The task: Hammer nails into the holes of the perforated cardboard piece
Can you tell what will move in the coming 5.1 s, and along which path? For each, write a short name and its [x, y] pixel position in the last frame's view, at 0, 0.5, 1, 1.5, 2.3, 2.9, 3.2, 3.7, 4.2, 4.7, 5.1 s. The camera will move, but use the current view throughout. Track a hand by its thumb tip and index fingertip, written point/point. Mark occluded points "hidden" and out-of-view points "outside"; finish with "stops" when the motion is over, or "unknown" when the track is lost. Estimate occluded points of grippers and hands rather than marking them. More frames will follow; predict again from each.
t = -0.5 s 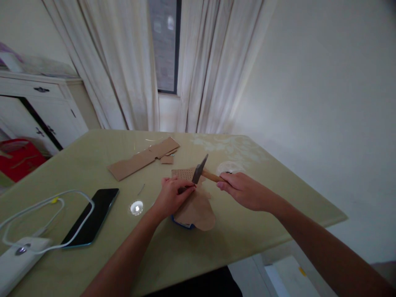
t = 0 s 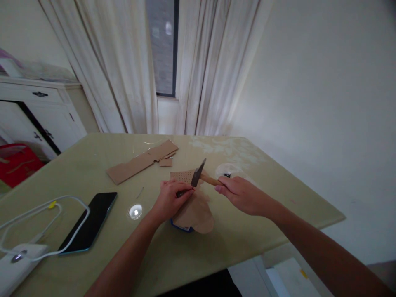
wooden-handled hammer: [208, 179] [208, 179] [208, 180] [205, 189] [234, 169] [244, 171] [248, 172] [246, 172] [246, 172] [256, 177] [264, 182]
small metal nail: [140, 192] [140, 192] [140, 192] [140, 192] [146, 190] [149, 189] [155, 176] [202, 181] [195, 186] stops
left hand: [191, 191]/[194, 193] [192, 192]/[194, 194] [196, 201]/[193, 189] [195, 201]/[193, 188] [141, 188]/[138, 189] [144, 190]/[145, 193] [150, 178]/[151, 177] [198, 181]/[198, 183] [193, 188]/[195, 189] stops
right hand: [216, 186]/[224, 193] [216, 187]/[222, 194] [215, 189]/[220, 197] [213, 193]/[219, 200] [229, 173]/[227, 181] [240, 174]/[236, 187] [243, 176]/[238, 188] [240, 175]/[236, 187] [240, 177]/[235, 187] [248, 181]/[240, 192] [256, 184]/[245, 194]

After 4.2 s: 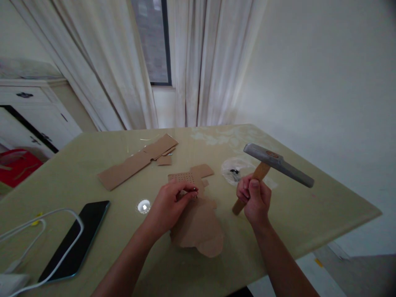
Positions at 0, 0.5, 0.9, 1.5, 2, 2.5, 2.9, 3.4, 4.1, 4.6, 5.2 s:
wooden-handled hammer: [260, 172] [276, 178] [287, 185] [286, 186] [288, 185] [246, 176] [228, 179] [220, 185] [217, 185] [216, 189] [216, 188]
left hand: [194, 193]/[197, 193] [194, 193]/[197, 194] [194, 195]/[199, 196] [194, 194]/[199, 195] [195, 194]/[199, 196] [195, 194]/[199, 196] [195, 193]/[201, 195] [197, 194]/[203, 195] [196, 196]/[200, 198] stops
right hand: [253, 179]/[246, 190] [264, 184]/[253, 196] [277, 189]/[260, 200] [276, 189]/[260, 201] [274, 188]/[258, 200] [244, 186]/[249, 203] [231, 190]/[242, 208] [225, 195]/[243, 211] stops

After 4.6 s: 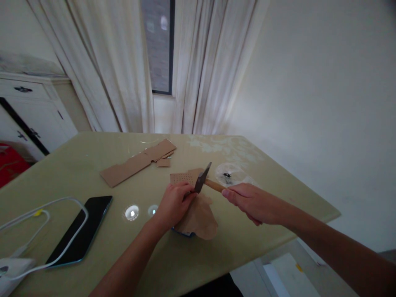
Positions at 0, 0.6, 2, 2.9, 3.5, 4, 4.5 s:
wooden-handled hammer: [213, 186] [214, 185] [211, 190] [217, 180] [237, 164] [218, 161] [211, 162]
left hand: [194, 193]/[197, 197] [195, 193]/[199, 198] [202, 205]/[196, 195] [189, 187]/[187, 176] [165, 180]/[171, 183] [183, 192]/[182, 191] [183, 195]/[181, 196]
right hand: [220, 190]/[236, 205] [221, 190]/[236, 205] [218, 193]/[231, 207] [221, 185]/[230, 202] [235, 167]/[226, 176] [212, 175]/[214, 186] [206, 175]/[210, 187]

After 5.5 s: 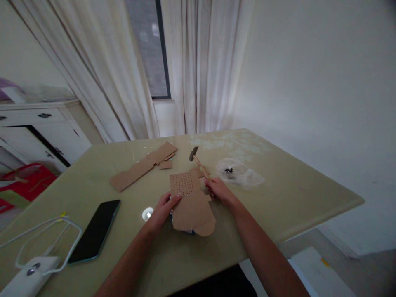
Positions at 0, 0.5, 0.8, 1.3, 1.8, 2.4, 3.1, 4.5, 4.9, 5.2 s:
wooden-handled hammer: [200, 166] [200, 167] [200, 166] [201, 167] [200, 167] [200, 167] [201, 163] [205, 178] [205, 177] [202, 170]
right hand: [202, 179]/[208, 187] [203, 179]/[206, 186] [203, 179]/[205, 186] [204, 179]/[205, 186] [204, 179]/[205, 186] [204, 179]/[205, 186] [211, 175]/[207, 186] [218, 194]/[219, 197] [218, 191]/[218, 191] [203, 170]/[204, 183]

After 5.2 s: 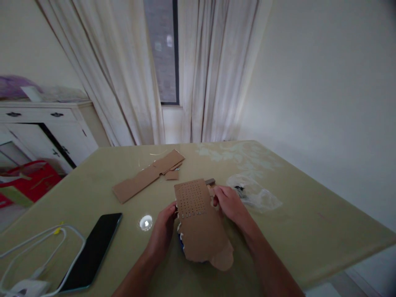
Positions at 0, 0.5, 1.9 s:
left hand: [178, 206]/[184, 206] [183, 211]/[183, 206] [183, 213]/[188, 215]
right hand: [213, 187]/[214, 202] [210, 187]/[210, 196] [204, 206]/[202, 200]

